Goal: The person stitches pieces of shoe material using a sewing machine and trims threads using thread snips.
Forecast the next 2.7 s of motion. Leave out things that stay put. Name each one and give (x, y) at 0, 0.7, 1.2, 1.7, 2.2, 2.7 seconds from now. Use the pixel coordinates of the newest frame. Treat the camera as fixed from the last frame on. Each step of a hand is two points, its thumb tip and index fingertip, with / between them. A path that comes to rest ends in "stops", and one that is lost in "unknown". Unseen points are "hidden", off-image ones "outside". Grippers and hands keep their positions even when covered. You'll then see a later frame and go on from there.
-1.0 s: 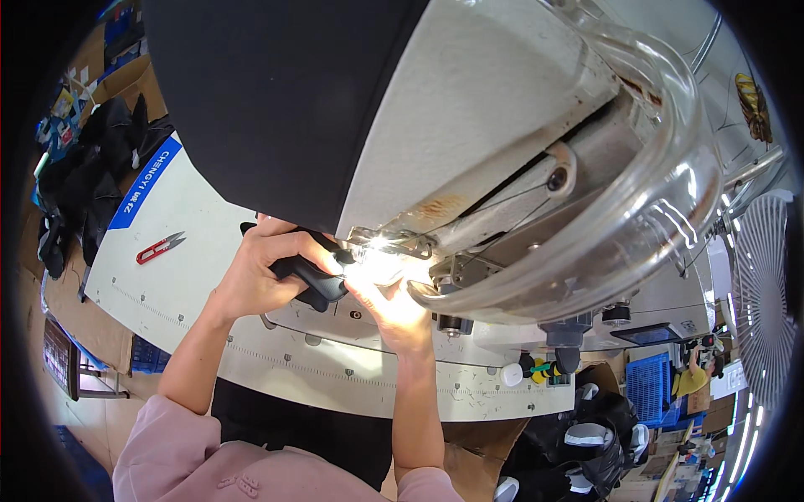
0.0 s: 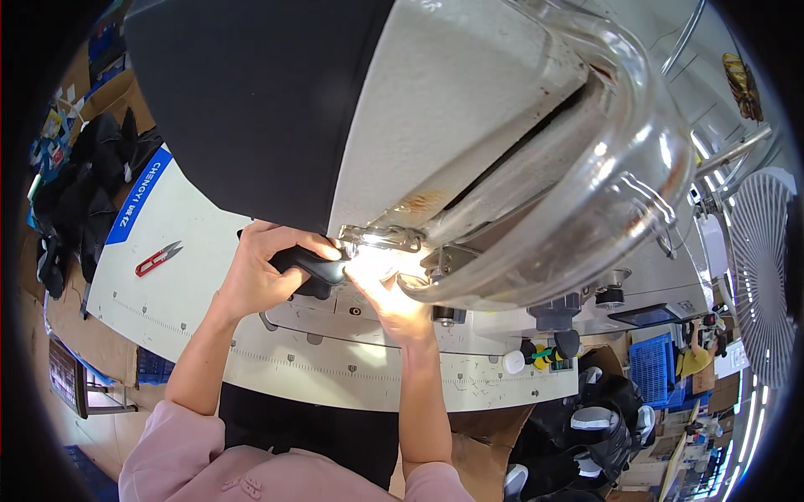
black shoe upper: (310, 269) (220, 226) (220, 382) (296, 341) (304, 330) (302, 334)
left hand: (296, 268)/(322, 256) (162, 202)/(155, 169) (203, 294)/(220, 290) (318, 230)/(325, 230) (322, 224)/(323, 206) (326, 230)/(330, 212)
right hand: (354, 277)/(358, 269) (287, 305)/(278, 291) (255, 347)/(268, 331) (350, 298)/(355, 297) (343, 295)/(351, 291) (347, 293)/(366, 294)

